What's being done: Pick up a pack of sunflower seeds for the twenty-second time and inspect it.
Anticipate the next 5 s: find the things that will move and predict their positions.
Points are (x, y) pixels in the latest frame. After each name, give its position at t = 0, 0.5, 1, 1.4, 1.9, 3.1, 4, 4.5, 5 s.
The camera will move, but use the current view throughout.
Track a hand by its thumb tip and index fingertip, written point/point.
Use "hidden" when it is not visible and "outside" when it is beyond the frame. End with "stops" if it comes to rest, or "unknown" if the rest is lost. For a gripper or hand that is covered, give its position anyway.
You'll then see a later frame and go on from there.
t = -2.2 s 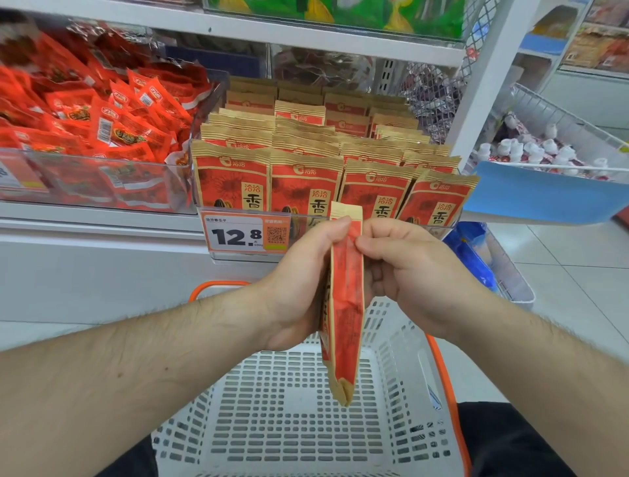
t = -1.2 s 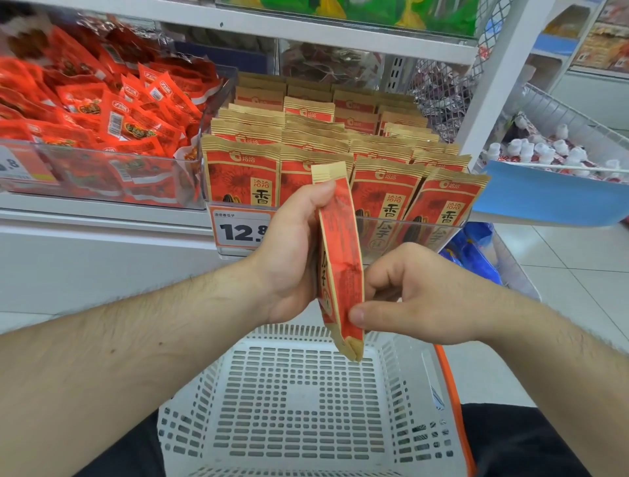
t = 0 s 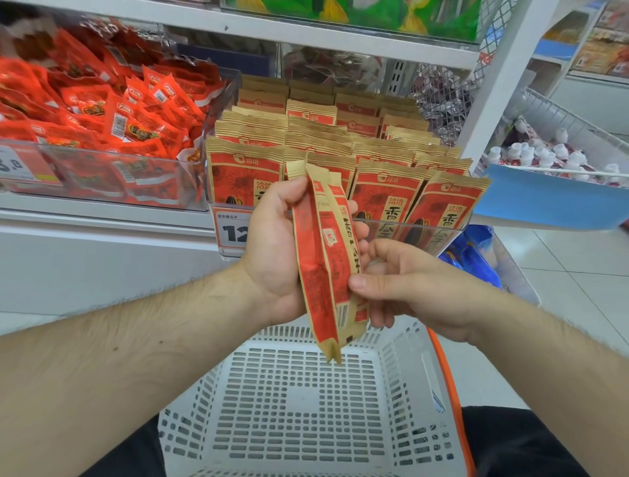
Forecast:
red and tan sunflower seed pack: (328, 260) (339, 257) (351, 260) (351, 271) (344, 269) (340, 272) (342, 268) (336, 258) (333, 242)
left hand: (308, 180)/(366, 206) (320, 179)/(370, 209) (322, 190)/(356, 200) (325, 197)/(357, 207) (310, 203)/(341, 214) (376, 225)/(347, 231) (338, 198)/(362, 245) (342, 195)/(358, 233) (310, 175)/(365, 196)
right hand: (344, 291)/(350, 274) (333, 293)/(330, 280) (367, 220)/(356, 259) (382, 211)/(364, 263) (364, 244)/(363, 290) (331, 317)/(340, 294) (344, 311)/(373, 316) (342, 329)/(348, 333) (326, 269)/(337, 239)

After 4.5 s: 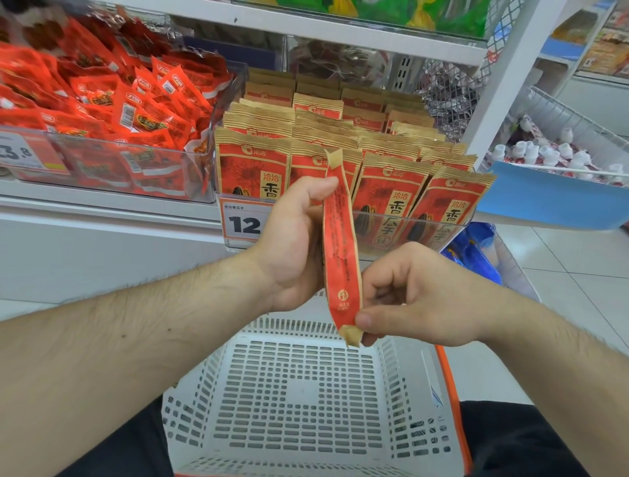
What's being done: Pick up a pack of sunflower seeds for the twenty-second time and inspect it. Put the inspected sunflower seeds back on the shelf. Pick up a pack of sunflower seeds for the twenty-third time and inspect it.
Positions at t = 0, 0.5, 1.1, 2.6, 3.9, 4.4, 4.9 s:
red and tan sunflower seed pack: (341, 249) (338, 233) (367, 216) (373, 121) (370, 125) stops
red and tan sunflower seed pack: hidden hidden hidden hidden hidden (450, 49) (415, 147)
left hand: (348, 186)/(363, 225) (317, 166)/(371, 189) (343, 191)/(352, 211) (391, 150)/(382, 133) (399, 190)/(371, 136) (383, 183)/(371, 128) (379, 183)/(384, 113)
right hand: (346, 318)/(352, 322) (331, 259)/(342, 230) (368, 223)/(368, 219) (393, 108)/(393, 98) (391, 134)/(389, 145) (523, 36)/(502, 46) (481, 82)/(475, 90)

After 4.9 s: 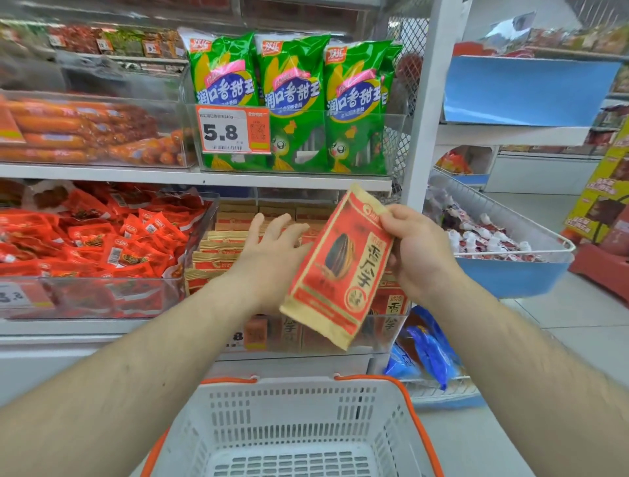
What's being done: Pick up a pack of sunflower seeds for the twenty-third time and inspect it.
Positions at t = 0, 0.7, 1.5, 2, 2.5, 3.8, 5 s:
red and tan sunflower seed pack: (343, 266) (294, 356) (293, 381) (286, 377) (283, 374) (279, 370) (298, 420)
left hand: (323, 293)/(322, 236) (280, 288)/(301, 296) (264, 303)/(297, 308) (254, 301)/(287, 308) (247, 303)/(277, 310) (242, 313)/(268, 324) (301, 344)/(326, 377)
right hand: (380, 216)/(374, 226) (308, 289)/(305, 299) (311, 318)/(310, 354) (301, 337)/(307, 377) (295, 352)/(301, 387) (314, 423)/(290, 380) (300, 348)/(302, 378)

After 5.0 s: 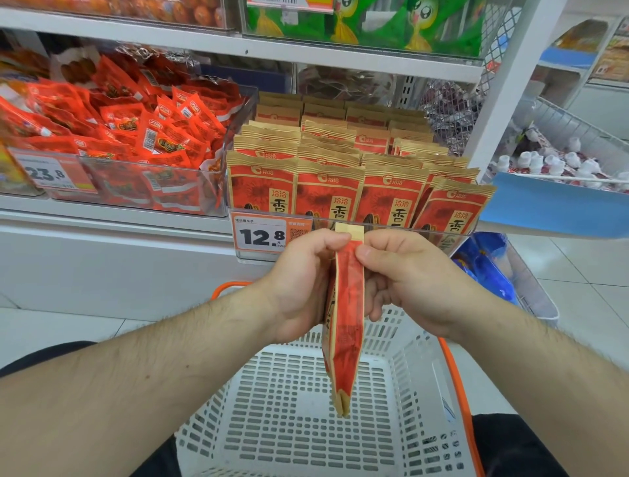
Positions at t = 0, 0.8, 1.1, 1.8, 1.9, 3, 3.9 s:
red and tan sunflower seed pack: (345, 317) (335, 286) (336, 287) (336, 274) (338, 267) (338, 281) (331, 278)
left hand: (356, 242)/(379, 280) (317, 215)/(329, 242) (319, 218)/(332, 243) (306, 203)/(344, 216) (306, 203)/(348, 215) (299, 209)/(338, 232) (291, 215)/(325, 236)
right hand: (351, 249)/(353, 277) (350, 329)/(358, 344) (351, 331)/(362, 345) (328, 291)/(333, 287) (331, 290)/(337, 284) (350, 250)/(351, 299) (359, 331)/(350, 324)

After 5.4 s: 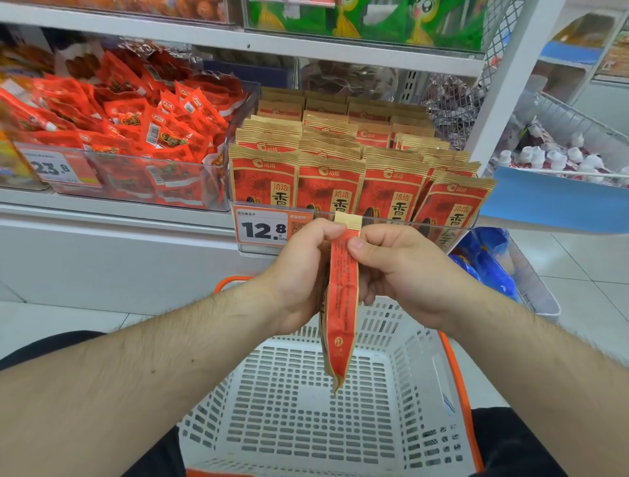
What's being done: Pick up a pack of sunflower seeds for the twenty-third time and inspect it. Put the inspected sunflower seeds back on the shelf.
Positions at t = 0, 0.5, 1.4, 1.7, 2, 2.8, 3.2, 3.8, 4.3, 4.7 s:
red and tan sunflower seed pack: (341, 300) (331, 281) (333, 280) (321, 277) (325, 275) (343, 272) (337, 268) (358, 234) (407, 172) (494, 52)
left hand: (343, 226)/(374, 272) (323, 212)/(332, 241) (317, 213)/(333, 240) (301, 203)/(340, 218) (293, 199)/(345, 217) (313, 205)/(344, 217) (302, 208)/(336, 227) (337, 197)/(353, 214) (369, 114)/(379, 166) (398, 151)/(391, 118)
right hand: (345, 243)/(347, 269) (334, 292)/(354, 311) (352, 335)/(359, 349) (345, 315)/(354, 317) (327, 291)/(326, 295) (361, 225)/(363, 272) (357, 271)/(352, 281) (373, 225)/(367, 232) (428, 159)/(420, 169) (504, 61)/(498, 70)

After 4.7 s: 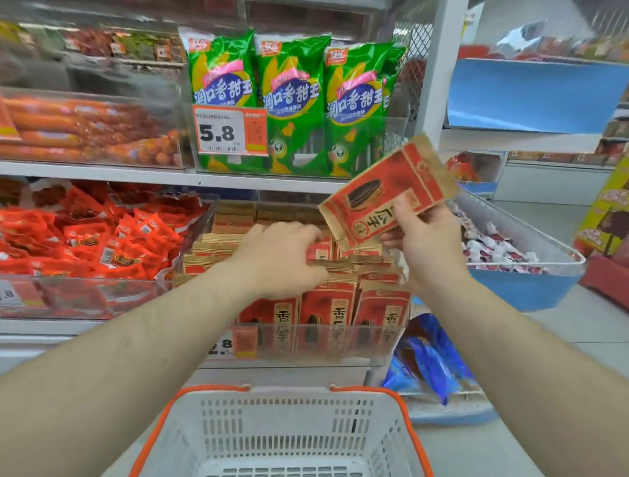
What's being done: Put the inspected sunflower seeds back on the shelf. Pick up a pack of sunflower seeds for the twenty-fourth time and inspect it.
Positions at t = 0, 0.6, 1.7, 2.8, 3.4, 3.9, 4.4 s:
red and tan sunflower seed pack: (387, 193) (330, 233) (315, 251) hidden hidden (307, 261) (307, 261)
red and tan sunflower seed pack: hidden hidden hidden (332, 244) (337, 280) (296, 365) (299, 389)
left hand: (326, 268)/(321, 236) (329, 290)/(329, 259) (325, 293)/(324, 260) (325, 290)/(322, 267) (318, 292)/(315, 258) (289, 287)/(318, 302) (270, 308)/(312, 319)
right hand: (396, 198)/(393, 204) (335, 228)/(334, 230) (315, 234)/(319, 236) (349, 212)/(341, 215) (371, 226)/(363, 237) (311, 289)/(307, 312) (320, 310)/(305, 333)

